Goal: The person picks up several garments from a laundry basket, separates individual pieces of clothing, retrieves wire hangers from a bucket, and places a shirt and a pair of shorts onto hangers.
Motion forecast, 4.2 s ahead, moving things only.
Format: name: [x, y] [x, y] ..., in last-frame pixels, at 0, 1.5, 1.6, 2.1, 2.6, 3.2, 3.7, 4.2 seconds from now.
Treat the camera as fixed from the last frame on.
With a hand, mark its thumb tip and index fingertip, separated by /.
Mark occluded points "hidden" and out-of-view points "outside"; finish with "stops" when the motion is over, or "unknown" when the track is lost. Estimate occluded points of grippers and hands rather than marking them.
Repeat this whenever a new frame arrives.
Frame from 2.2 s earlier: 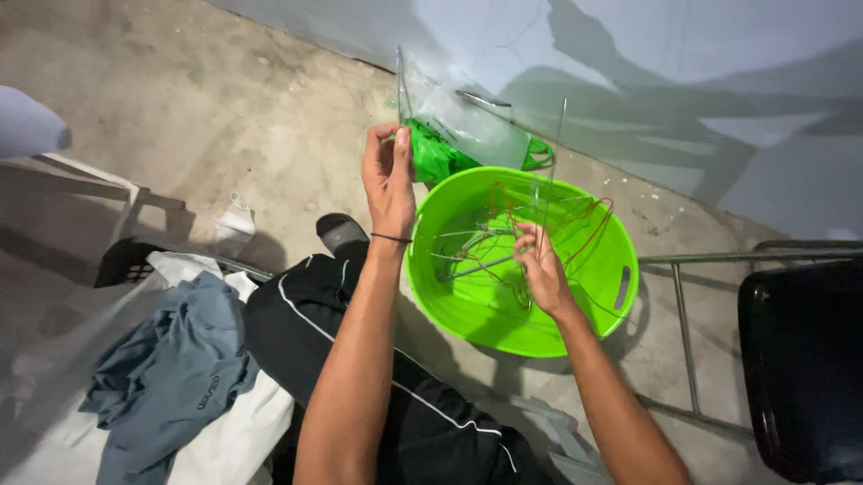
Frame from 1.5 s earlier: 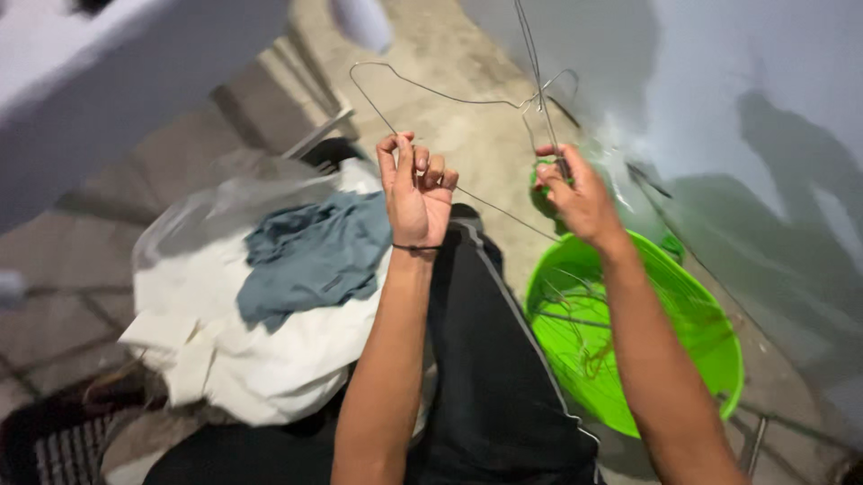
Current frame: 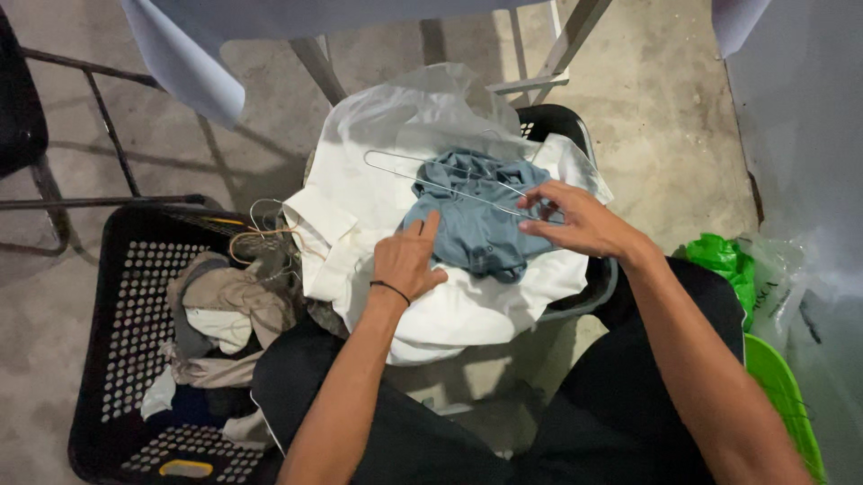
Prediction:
silver wire hanger: hidden [512, 222] [508, 220] [541, 211] [525, 201] [545, 190] [524, 189] [488, 180]
silver wire hanger: [458, 182] [355, 197] [351, 199] [359, 208] stops
left hand: [443, 276]/[434, 214] [498, 283]/[486, 242] [498, 282]/[486, 239] [500, 286]/[496, 255] [501, 278]/[490, 225] [423, 209]/[394, 170] [443, 212]/[439, 204] [459, 259]/[450, 257]
right hand: [522, 231]/[521, 207] [369, 251]/[416, 227] [363, 255]/[408, 231] [452, 206]/[454, 186] [548, 228]/[554, 214] [586, 250]/[586, 208] [556, 193]/[530, 201] [531, 205]/[506, 194]

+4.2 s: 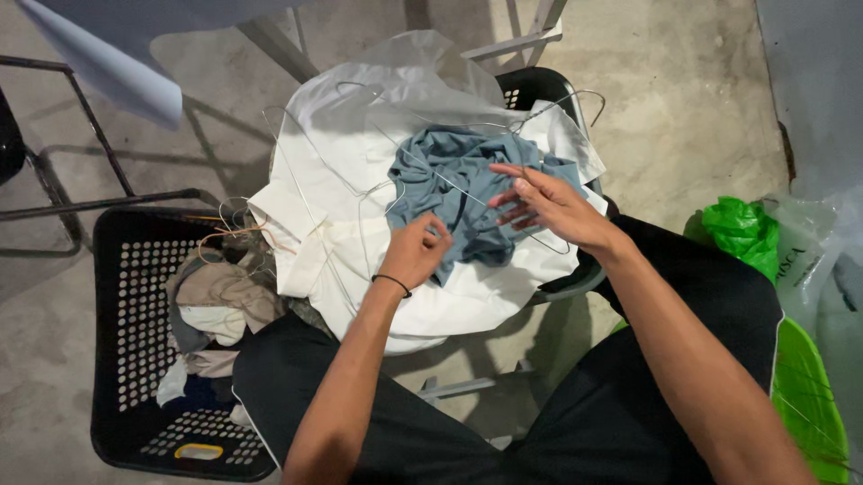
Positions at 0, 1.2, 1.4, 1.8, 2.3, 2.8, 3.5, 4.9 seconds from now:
silver wire hanger: [472, 155] [468, 152] [476, 159] [476, 172] [522, 184] [512, 162] [479, 192] [480, 198]
left hand: [449, 240]/[440, 238] [438, 245]/[441, 241] [442, 260]/[436, 239] [466, 260]/[447, 213] [469, 274]/[461, 212] [461, 270]/[454, 211] [411, 242]/[412, 198] [388, 233]/[393, 221]
right hand: [519, 181]/[494, 169] [488, 179]/[469, 165] [485, 188]/[470, 176] [489, 189]/[502, 203] [539, 158]/[527, 199] [557, 153]/[539, 194] [500, 164]/[509, 178] [479, 198]/[517, 174]

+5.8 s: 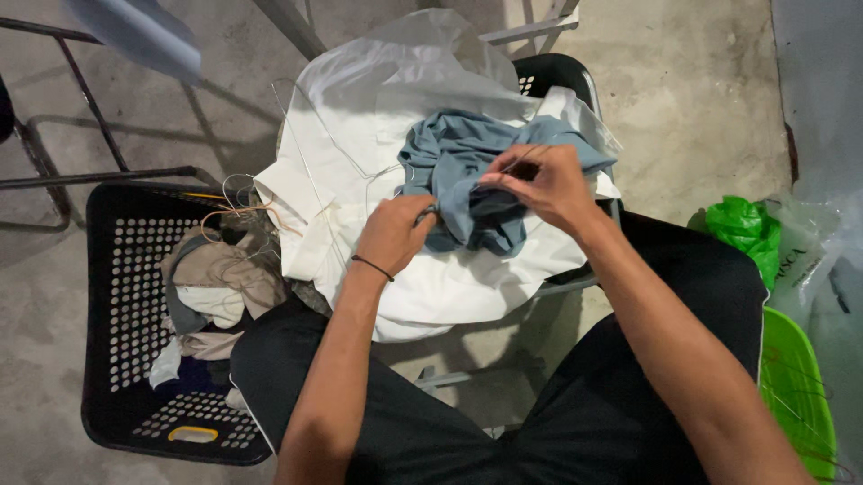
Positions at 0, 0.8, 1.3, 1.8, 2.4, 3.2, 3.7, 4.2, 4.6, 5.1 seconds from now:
blue-grey T-shirt: [479, 175] [471, 183] [481, 175] [481, 168] [480, 177] [485, 176] [484, 171] [491, 155] [495, 154] [399, 150]
silver wire hanger: [512, 164] [477, 162] hidden hidden [540, 161] [545, 151] [521, 154] [461, 103] [442, 76] [215, 74]
left hand: [437, 218]/[437, 202] [368, 173]/[365, 188] [379, 166]/[372, 193] [408, 194]/[405, 188] [417, 211]/[415, 191] [412, 213]/[380, 150] [454, 199]/[454, 182] [435, 175]/[430, 179] [460, 204]/[418, 187] [289, 226]/[237, 222]
right hand: [484, 180]/[495, 172] [571, 144]/[572, 134] [589, 153]/[607, 153] [599, 128]/[635, 65] [540, 144]/[537, 154] [546, 131]/[542, 143] [530, 139]/[527, 116] [515, 208]/[504, 220] [437, 220]/[398, 229] [567, 113]/[547, 114]

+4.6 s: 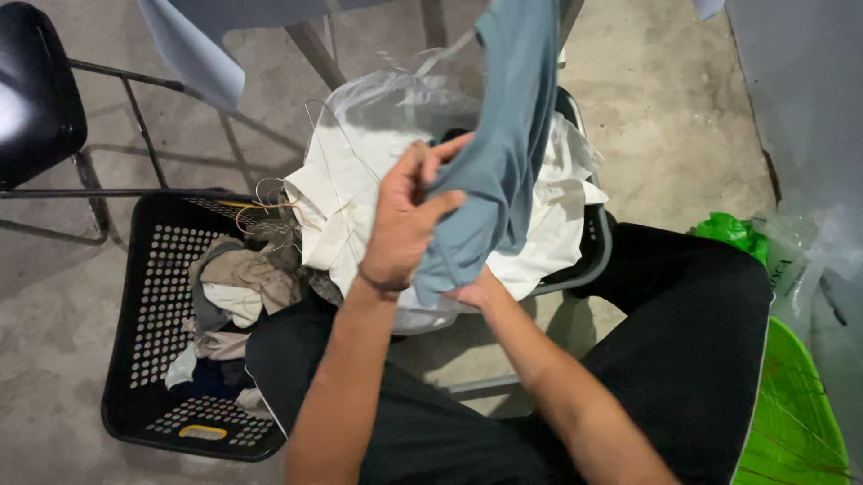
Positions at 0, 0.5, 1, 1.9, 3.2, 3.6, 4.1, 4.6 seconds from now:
blue-grey T-shirt: [496, 168] [413, 168] [469, 150] [459, 157] [471, 153] stops
silver wire hanger: [452, 94] [273, 93] [308, 134] [324, 164] [349, 173] hidden hidden hidden
silver wire hanger: [351, 168] hidden hidden hidden [339, 212] [294, 185] [282, 193] [288, 198]
left hand: [465, 197]/[431, 182] [321, 216]/[278, 211] [338, 213]/[312, 202] [348, 256]/[348, 241] [366, 234]/[365, 230] [298, 233]/[311, 232] [265, 258]/[278, 260] [271, 250]/[287, 256]
right hand: [445, 234]/[409, 242] [561, 141]/[543, 143] [580, 169]/[590, 163] [544, 236]/[554, 216] [416, 308]/[409, 271] [422, 304]/[415, 272] [388, 266]/[388, 236] [330, 211]/[319, 195]

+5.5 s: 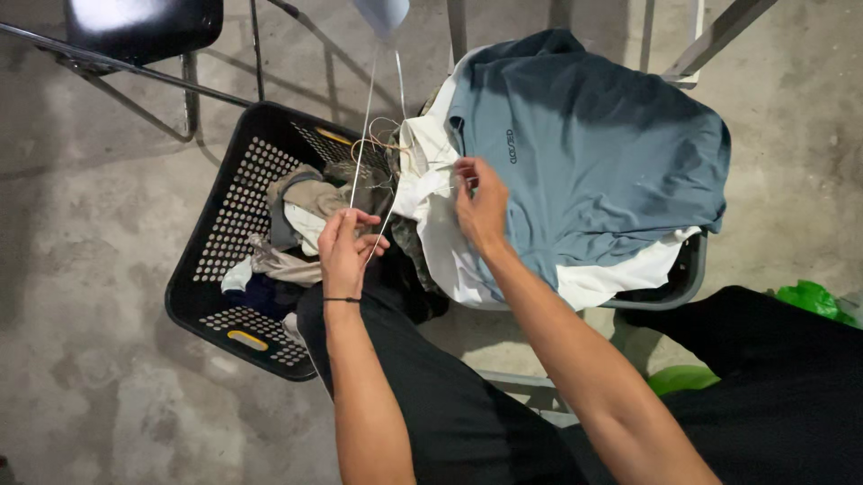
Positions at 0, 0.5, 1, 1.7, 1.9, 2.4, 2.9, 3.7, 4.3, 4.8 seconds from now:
silver wire hanger: [387, 159] [335, 158] [331, 146] [419, 194] [459, 198] [542, 205] [521, 214] [489, 207] stops
black shorts: hidden hidden hidden hidden hidden hidden hidden hidden [337, 302] [236, 280]
left hand: [348, 212]/[364, 218] [316, 216]/[332, 219] [313, 214]/[329, 214] [397, 212]/[411, 213] [482, 242]/[485, 231] [520, 266]/[487, 188] [499, 260]/[476, 221] [301, 236]/[273, 217] [338, 307]/[322, 303] [189, 292]/[191, 287]
right hand: [461, 177]/[460, 166] [476, 172]/[473, 163] [445, 203]/[445, 181] [503, 168]/[466, 173] [595, 160]/[527, 145] [586, 190]/[547, 184] [566, 209]/[581, 198] [360, 216]/[339, 195] [337, 267]/[325, 266] [284, 271]/[247, 246]

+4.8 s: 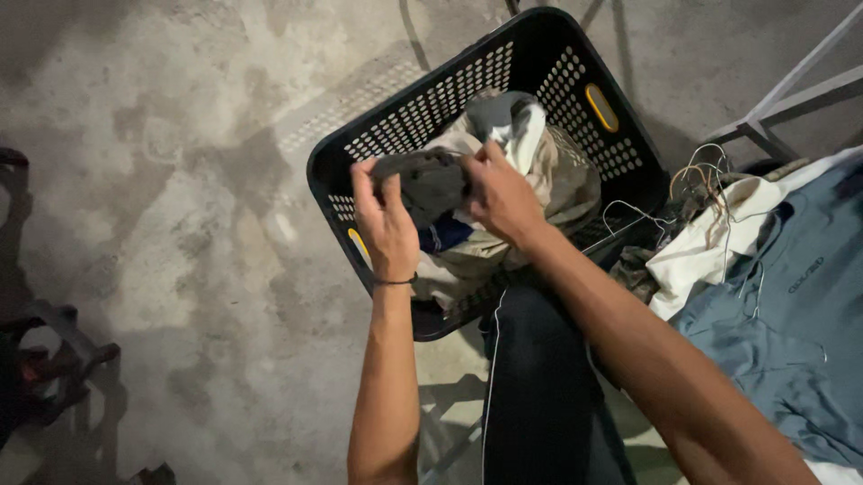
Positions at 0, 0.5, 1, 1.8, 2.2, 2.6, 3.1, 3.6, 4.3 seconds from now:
black shorts: [429, 186] [415, 174] [447, 197] [791, 281] outside outside [790, 386] [770, 367] [776, 369]
left hand: [391, 171]/[389, 162] [444, 212]/[433, 179] [394, 181]/[418, 165] [787, 241]/[834, 249] outside outside [753, 330]/[761, 318] [775, 330]/[765, 308] [741, 337]/[746, 288]
right hand: [467, 206]/[455, 155] [452, 155]/[440, 111] [562, 106]/[540, 120] outside outside outside [738, 443]/[754, 415] [732, 415]/[753, 388] [833, 431]/[862, 431]

